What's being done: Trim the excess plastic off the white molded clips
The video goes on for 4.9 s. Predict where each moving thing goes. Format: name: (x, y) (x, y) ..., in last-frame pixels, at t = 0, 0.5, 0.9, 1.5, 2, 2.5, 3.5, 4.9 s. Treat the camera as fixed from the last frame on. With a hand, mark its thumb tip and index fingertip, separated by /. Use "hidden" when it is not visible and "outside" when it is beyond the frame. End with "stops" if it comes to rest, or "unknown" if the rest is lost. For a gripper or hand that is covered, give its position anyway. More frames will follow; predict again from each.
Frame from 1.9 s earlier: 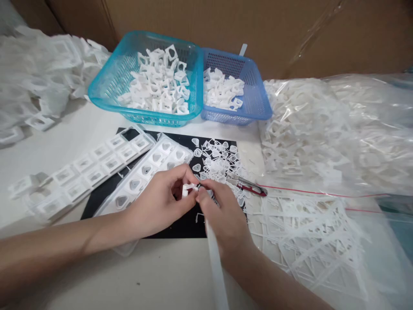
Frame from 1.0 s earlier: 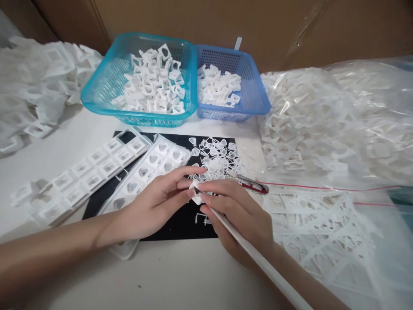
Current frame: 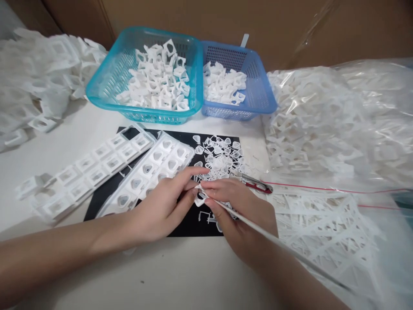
white-handled craft knife: (274, 240) (261, 253) (247, 256) (282, 236) (294, 191) (273, 197) (276, 192) (257, 199)
white molded sheet of clips: (148, 174) (148, 174) (148, 174) (148, 174) (148, 174) (148, 174) (174, 215) (188, 226)
small white molded clip: (200, 196) (198, 198) (198, 198) (201, 195) (177, 118) hidden hidden hidden
left hand: (195, 192)/(208, 173) (196, 193)/(208, 174) (194, 190)/(208, 174) (196, 189)/(208, 173) (176, 119)/(176, 112) (165, 130)/(160, 128) (208, 167)/(201, 159) (205, 184)/(204, 145)
right hand: (210, 198)/(203, 201) (210, 200)/(201, 204) (209, 204)/(199, 206) (229, 185)/(218, 181) (240, 179)/(234, 187) (230, 186)/(225, 194) (241, 174)/(232, 179) (232, 171)/(219, 172)

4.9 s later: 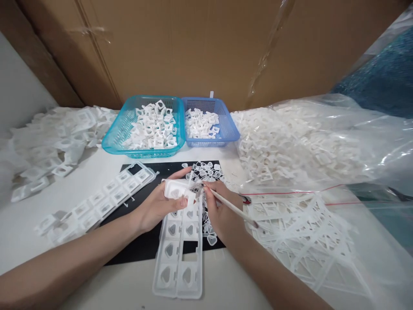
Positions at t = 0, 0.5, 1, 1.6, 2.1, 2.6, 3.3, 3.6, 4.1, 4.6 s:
white-handled craft knife: (230, 207) (220, 235) (256, 216) (239, 225) (234, 236) (247, 228) (241, 218) (241, 212) (255, 215) (253, 194)
white molded sheet of clips: (180, 237) (179, 239) (178, 233) (179, 232) (181, 232) (186, 236) (186, 238) (186, 237) (187, 239) (183, 220)
small white molded clip: hidden (197, 194) (206, 216) hidden hidden hidden hidden hidden hidden hidden
small white molded clip: hidden hidden hidden hidden hidden hidden (206, 201) (204, 196) (205, 188) (204, 190)
left hand: (190, 200)/(190, 171) (190, 189)/(189, 199) (190, 201)/(188, 191) (190, 194)/(187, 190) (189, 203)/(187, 200) (189, 203)/(193, 197) (195, 216)/(195, 204) (195, 212)/(191, 200) (186, 213)/(187, 204) (188, 200)/(180, 191)
right hand: (210, 188)/(201, 190) (200, 198)/(211, 207) (230, 180)/(219, 178) (207, 204)/(202, 208) (208, 203)/(201, 206) (213, 208)/(205, 209) (206, 207)/(226, 197) (205, 203)/(225, 194) (229, 185)/(221, 179) (223, 184)/(221, 177)

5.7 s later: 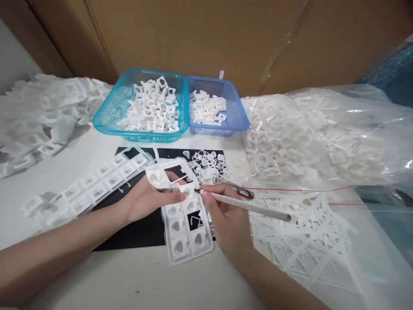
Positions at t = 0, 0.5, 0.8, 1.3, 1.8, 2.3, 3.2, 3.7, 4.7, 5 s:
white-handled craft knife: (244, 205) (245, 205) (213, 239) (267, 214) (264, 218) (246, 225) (247, 228) (247, 225) (259, 240) (229, 234)
white molded sheet of clips: (183, 211) (185, 211) (180, 211) (183, 204) (178, 199) (177, 201) (176, 200) (176, 199) (178, 206) (182, 207)
small white molded clip: hidden hidden (191, 199) (230, 174) (207, 179) (207, 179) (207, 179) (207, 179) hidden hidden
small white molded clip: hidden hidden hidden hidden hidden hidden hidden hidden (189, 208) (198, 205)
left hand: (189, 196)/(185, 190) (187, 198)/(187, 188) (192, 200)/(187, 191) (188, 189)/(189, 184) (185, 187)/(180, 179) (187, 190)/(182, 180) (186, 191)/(180, 175) (186, 191)/(181, 174) (186, 204)/(186, 183) (188, 213)/(192, 199)
right hand: (205, 192)/(202, 193) (213, 189)/(208, 190) (199, 203)/(204, 199) (230, 174)/(252, 185) (224, 193)/(209, 189) (207, 198)/(209, 205) (209, 196)/(211, 204) (208, 200)/(211, 209) (214, 201)/(210, 202) (192, 211)/(209, 218)

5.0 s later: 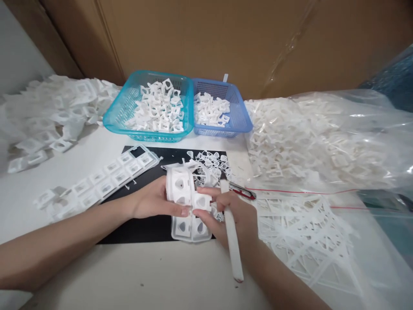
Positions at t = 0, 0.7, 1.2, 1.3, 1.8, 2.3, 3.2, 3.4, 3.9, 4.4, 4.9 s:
white-handled craft knife: (232, 231) (243, 205) (261, 197) (250, 195) (243, 199) (259, 223) (217, 231) (224, 236) (253, 224) (229, 248) (250, 214)
white molded sheet of clips: (186, 204) (178, 179) (179, 178) (178, 178) (178, 178) (182, 180) (180, 180) (180, 180) (177, 174) (180, 177) (183, 181)
small white molded clip: (202, 202) (208, 215) stops
small white molded clip: hidden hidden hidden hidden hidden hidden (196, 199) (200, 199) (219, 186) hidden hidden
small white molded clip: hidden hidden hidden hidden hidden hidden hidden hidden hidden (194, 204) (222, 176)
left hand: (192, 210)/(196, 197) (189, 193)/(188, 175) (189, 191)/(181, 181) (188, 190)/(181, 179) (187, 188)/(180, 177) (195, 199)/(186, 192) (190, 188)/(201, 179) (192, 186)/(200, 180) (186, 196)/(192, 170) (192, 206)/(199, 184) (192, 204)/(197, 195)
right hand: (196, 209)/(213, 216) (220, 183)/(239, 187) (220, 184)/(215, 179) (212, 189)/(210, 188) (204, 193)/(201, 195) (212, 193)/(204, 193) (203, 201)/(210, 197) (204, 201)/(221, 209) (228, 180)/(228, 183) (199, 206)/(208, 211) (224, 181)/(245, 190)

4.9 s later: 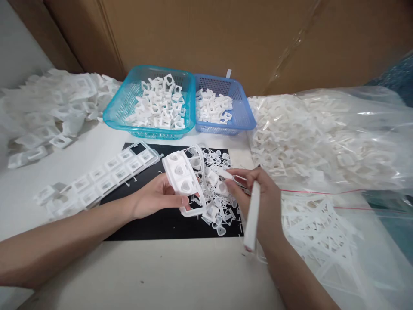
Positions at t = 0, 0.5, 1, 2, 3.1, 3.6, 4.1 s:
white-handled craft knife: (252, 214) (269, 226) (256, 227) (239, 222) (229, 212) (257, 227) (241, 241)
left hand: (193, 202)/(198, 193) (193, 187)/(198, 191) (195, 191)/(198, 197) (189, 188)/(190, 204) (181, 173)/(185, 196) (190, 184)/(170, 215) (191, 192)/(172, 212)
right hand: (226, 179)/(247, 189) (218, 194)/(211, 188) (208, 196)/(211, 204) (209, 189)/(210, 201) (220, 187)/(222, 190) (227, 201)/(204, 191) (213, 199)/(199, 192)

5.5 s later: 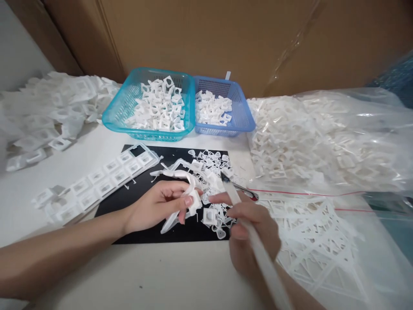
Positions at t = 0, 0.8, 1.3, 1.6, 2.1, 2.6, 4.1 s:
white-handled craft knife: hidden (252, 214) (249, 221) (248, 223) (235, 224) (232, 242) (237, 240)
white molded sheet of clips: (183, 191) (179, 182) (193, 175) (192, 180) (195, 187) (189, 179) (186, 193)
left hand: (194, 197)/(195, 206) (181, 185)/(171, 211) (185, 179)/(182, 162) (185, 180)/(183, 163) (186, 189)/(191, 170) (190, 186)/(185, 170) (191, 190)/(192, 175)

